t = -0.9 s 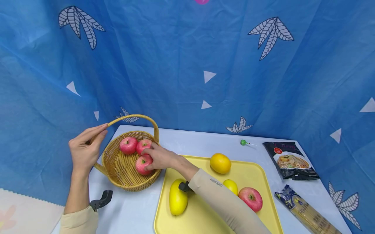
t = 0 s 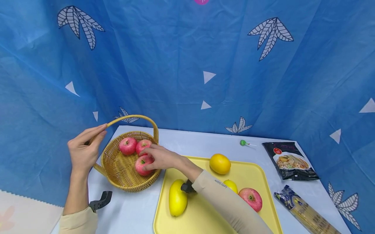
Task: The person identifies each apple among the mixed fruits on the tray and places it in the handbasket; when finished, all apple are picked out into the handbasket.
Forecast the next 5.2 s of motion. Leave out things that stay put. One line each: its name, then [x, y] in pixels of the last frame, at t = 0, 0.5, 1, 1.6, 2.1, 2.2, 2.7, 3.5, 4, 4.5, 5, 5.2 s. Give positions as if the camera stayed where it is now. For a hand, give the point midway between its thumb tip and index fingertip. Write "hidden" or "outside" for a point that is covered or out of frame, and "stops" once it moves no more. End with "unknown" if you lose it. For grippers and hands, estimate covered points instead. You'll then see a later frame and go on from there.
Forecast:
right hand: [139, 164] [140, 167] [140, 171] [149, 173] [159, 174] [161, 175] [173, 175] [190, 173] [204, 173] [219, 177] [233, 181] [236, 184]

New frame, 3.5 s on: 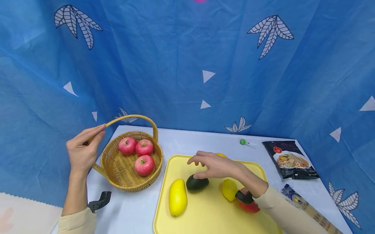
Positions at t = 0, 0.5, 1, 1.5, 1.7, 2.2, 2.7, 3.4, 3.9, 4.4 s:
right hand: [190, 173] [204, 173] [219, 176] [233, 181] [236, 184] [243, 193] [246, 201] [246, 205] [245, 205] [246, 202]

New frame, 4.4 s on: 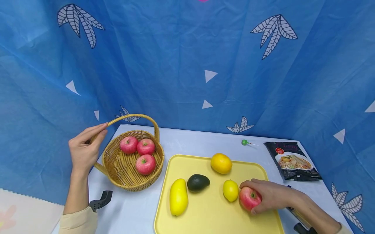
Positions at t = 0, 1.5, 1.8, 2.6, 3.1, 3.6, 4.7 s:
red apple: [251, 198] [245, 186] [242, 183] [235, 182] [230, 181] [223, 180] [208, 177]
right hand: [247, 203] [240, 189] [237, 186] [229, 187] [224, 185] [217, 185] [202, 181]

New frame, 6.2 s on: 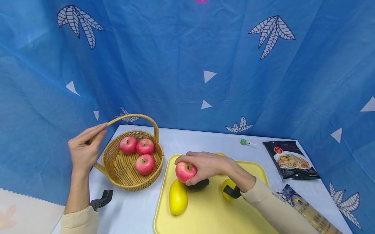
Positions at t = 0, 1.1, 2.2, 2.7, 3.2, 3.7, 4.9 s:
red apple: [186, 172] [171, 171] [157, 172] [153, 170] [147, 170] [140, 172] [127, 173]
right hand: [180, 177] [164, 177] [149, 176] [146, 174] [139, 175] [133, 176] [119, 178]

